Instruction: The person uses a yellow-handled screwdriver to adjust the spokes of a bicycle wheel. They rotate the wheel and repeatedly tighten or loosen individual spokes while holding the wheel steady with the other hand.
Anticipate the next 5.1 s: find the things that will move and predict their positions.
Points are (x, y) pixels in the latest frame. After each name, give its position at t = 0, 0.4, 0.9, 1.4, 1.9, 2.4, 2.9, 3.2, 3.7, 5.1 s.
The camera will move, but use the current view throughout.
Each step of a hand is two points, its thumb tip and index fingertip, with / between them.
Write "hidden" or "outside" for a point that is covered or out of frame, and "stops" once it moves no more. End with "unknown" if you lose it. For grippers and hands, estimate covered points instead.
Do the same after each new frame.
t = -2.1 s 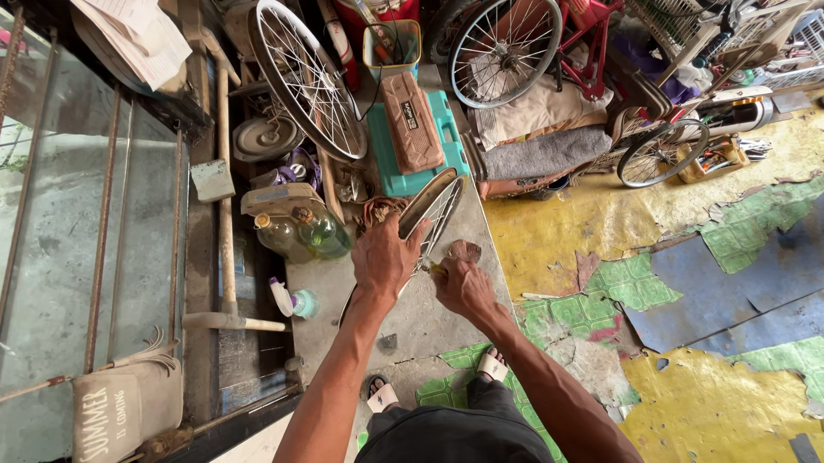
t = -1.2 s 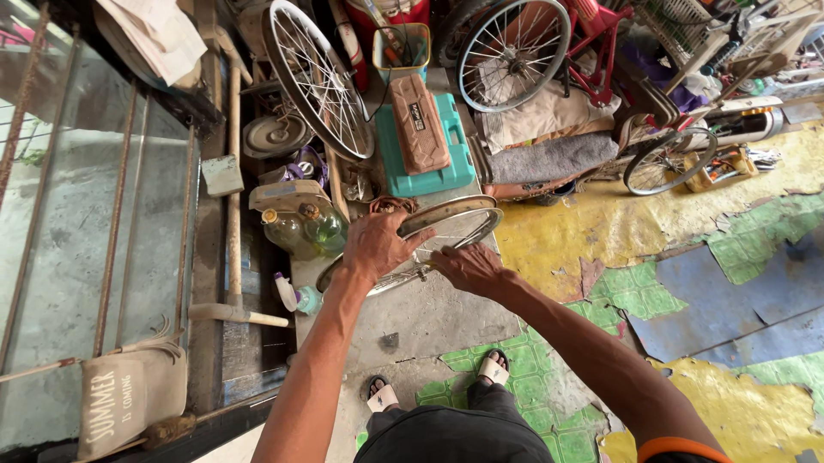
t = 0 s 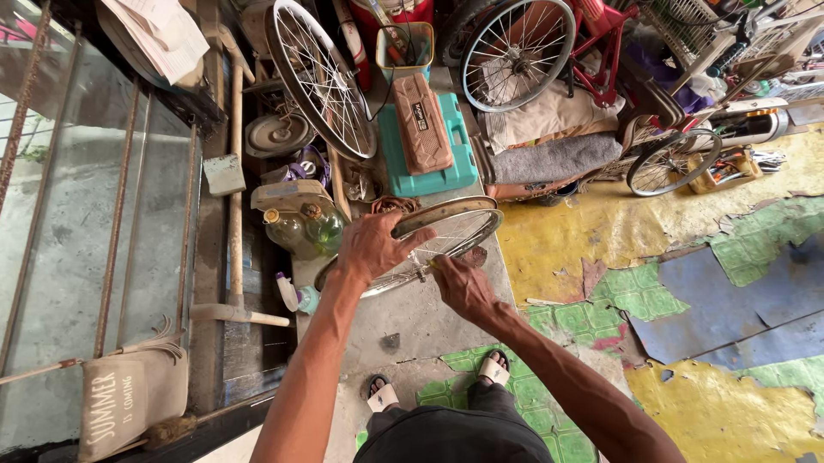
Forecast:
tireless spoked bicycle wheel: (411, 252) (412, 251) (416, 247) (419, 248) (425, 249) (429, 246) (425, 251) (420, 250) (417, 249) (413, 248)
yellow-handled screwdriver: (436, 265) (441, 244) (446, 240) (451, 230) (457, 227) (458, 234) (454, 251) (448, 255) (443, 246) (441, 267)
left hand: (429, 241)/(387, 245) (420, 216)/(401, 244) (425, 210)/(405, 240) (428, 200)/(420, 231) (436, 197)/(429, 217) (447, 208)/(439, 230) (441, 208)/(433, 230) (426, 207)/(423, 231) (424, 206)/(411, 234) (413, 213)/(398, 239)
right hand: (433, 268)/(437, 265) (441, 248)/(445, 251) (450, 241)/(450, 244) (453, 234)/(457, 240) (460, 232)/(461, 236) (465, 238)/(466, 238) (459, 258)/(456, 257) (451, 258)/(452, 256) (447, 254)/(444, 247) (444, 266)/(438, 273)

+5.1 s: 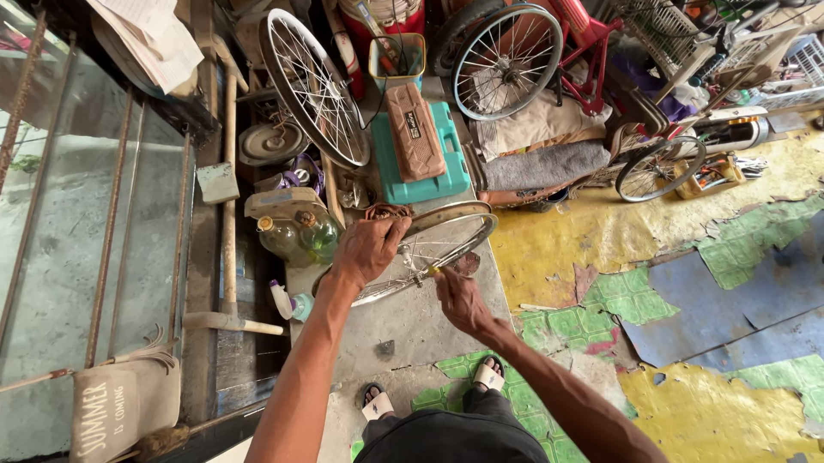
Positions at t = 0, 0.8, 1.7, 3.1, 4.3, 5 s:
yellow-handled screwdriver: (435, 273) (419, 276) (434, 269) (431, 243) (418, 310) (407, 280)
right hand: (438, 272)/(432, 279) (424, 255)/(408, 262) (437, 275)/(436, 279) (432, 255)/(426, 231) (417, 291)/(408, 297) (412, 261)/(405, 274)

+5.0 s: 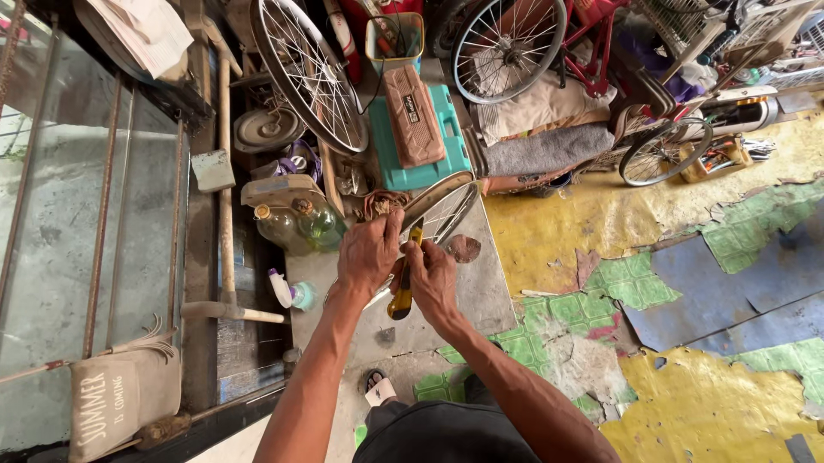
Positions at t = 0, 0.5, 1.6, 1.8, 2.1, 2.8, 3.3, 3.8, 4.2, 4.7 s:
yellow-handled screwdriver: (407, 268) (403, 267) (419, 289) (421, 287) (435, 286) (441, 289) (432, 288) (425, 296) (431, 299) (432, 301)
left hand: (399, 211)/(392, 235) (398, 208)/(391, 236) (399, 211)/(393, 243) (395, 212)/(379, 245) (396, 231)/(388, 230) (415, 219)/(400, 238) (395, 215)/(389, 227) (394, 213)/(384, 233) (396, 210)/(388, 233) (408, 209)/(400, 226)
right hand: (412, 248)/(405, 262) (410, 245)/(407, 262) (417, 267)/(415, 279) (419, 266)/(415, 280) (418, 272)/(420, 285) (432, 274)/(428, 288) (422, 273)/(421, 287) (416, 276)/(420, 287) (422, 280)/(424, 295) (418, 288)/(425, 303)

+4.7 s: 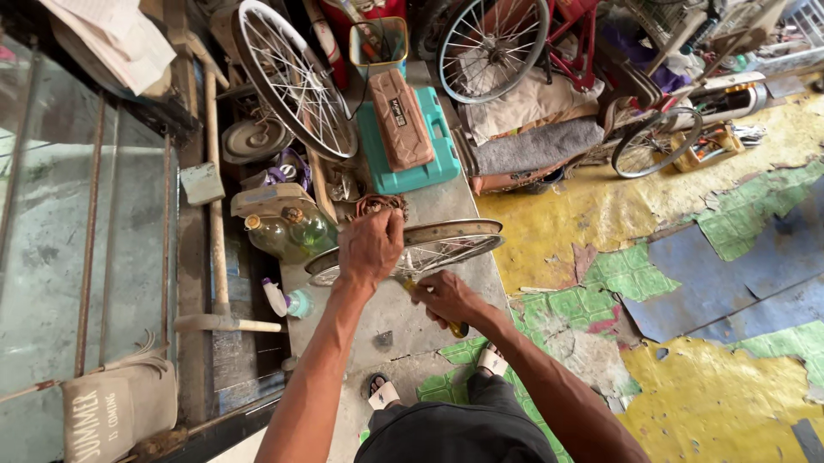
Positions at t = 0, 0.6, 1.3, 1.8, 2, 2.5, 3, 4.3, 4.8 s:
tireless spoked bicycle wheel: (404, 253) (401, 250) (401, 244) (402, 245) (404, 245) (401, 244) (397, 242) (384, 242) (388, 242)
yellow-handled screwdriver: (429, 302) (418, 298) (411, 299) (426, 291) (423, 289) (420, 294) (411, 290) (407, 285) (417, 292)
left hand: (398, 212)/(391, 229) (394, 200)/(388, 237) (406, 200)/(389, 238) (402, 192)/(394, 224) (403, 187)/(391, 216) (396, 187)/(392, 224) (382, 184)/(379, 227) (356, 182)/(357, 223) (366, 181)/(368, 227)
right hand: (413, 290)/(422, 305) (413, 295)/(419, 300) (409, 294)/(413, 308) (420, 284)/(421, 299) (416, 281)/(417, 293) (413, 283)/(411, 296) (408, 282)/(408, 296) (402, 273)/(404, 291) (407, 279)/(406, 296)

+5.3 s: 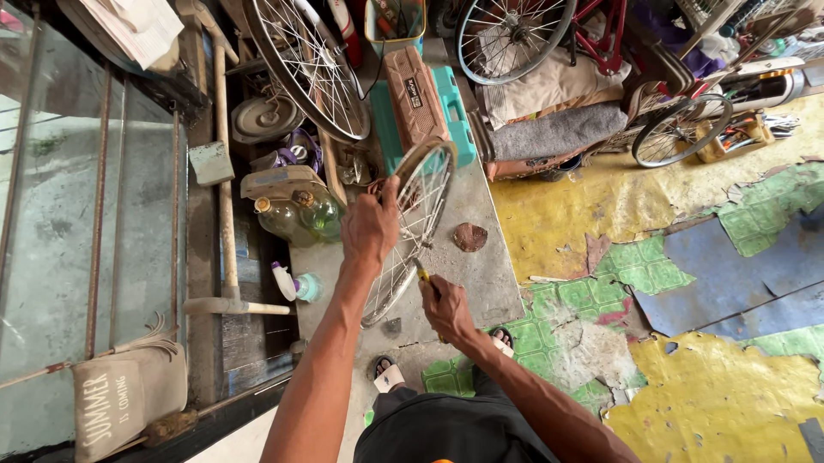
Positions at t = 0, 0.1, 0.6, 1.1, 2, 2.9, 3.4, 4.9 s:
tireless spoked bicycle wheel: (406, 233) (403, 229) (388, 230) (383, 229) (381, 229) (383, 228) (384, 230) (410, 230)
yellow-handled screwdriver: (427, 284) (425, 279) (398, 278) (394, 280) (418, 270) (410, 270) (408, 269) (420, 267)
left hand: (393, 181)/(387, 225) (383, 171)/(383, 218) (355, 160)/(362, 202) (343, 161)/(346, 203) (336, 163)/(341, 205) (340, 167)/(346, 207) (342, 168)/(348, 214) (404, 172)/(398, 214)
right hand: (422, 278)/(426, 290) (419, 276)/(421, 287) (393, 278)/(398, 288) (392, 271)/(396, 282) (411, 252)/(415, 264) (407, 261)/(408, 272) (404, 270)/(409, 281) (422, 268)/(430, 274)

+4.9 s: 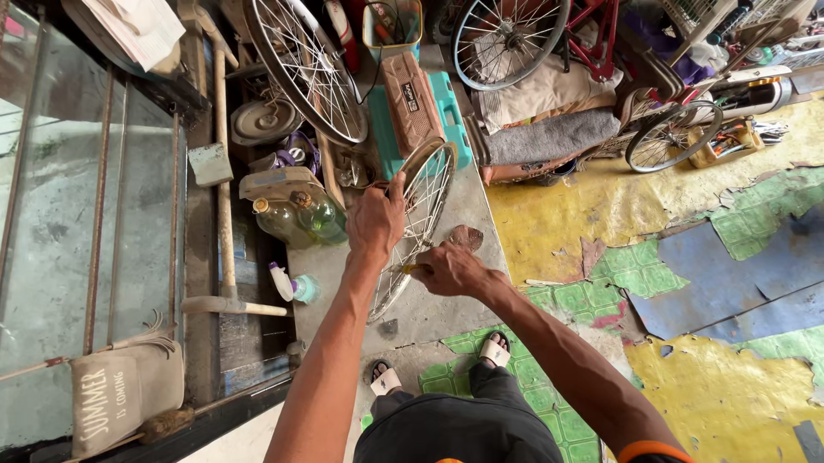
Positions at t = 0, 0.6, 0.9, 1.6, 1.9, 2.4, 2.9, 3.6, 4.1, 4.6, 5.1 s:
yellow-handled screwdriver: (417, 269) (416, 266) (415, 268) (430, 254) (429, 227) (435, 260) (409, 283) (419, 289) (428, 249) (432, 256) (427, 304)
left hand: (401, 174)/(395, 215) (407, 176)/(399, 189) (410, 176)/(399, 209) (406, 177)/(393, 201) (406, 182)/(392, 225) (392, 191)/(368, 234) (394, 199)/(373, 241) (397, 197)/(376, 233) (405, 202)/(377, 240) (399, 205)/(368, 242) (395, 207)/(365, 242)
right hand: (418, 270)/(427, 276) (419, 269)/(436, 273) (417, 269)/(428, 272) (423, 251)/(431, 264) (432, 230)/(441, 243) (428, 246)/(424, 261) (405, 263)/(399, 277) (411, 265)/(408, 278) (425, 253)/(433, 250) (429, 253)/(434, 254) (419, 282)/(417, 297)

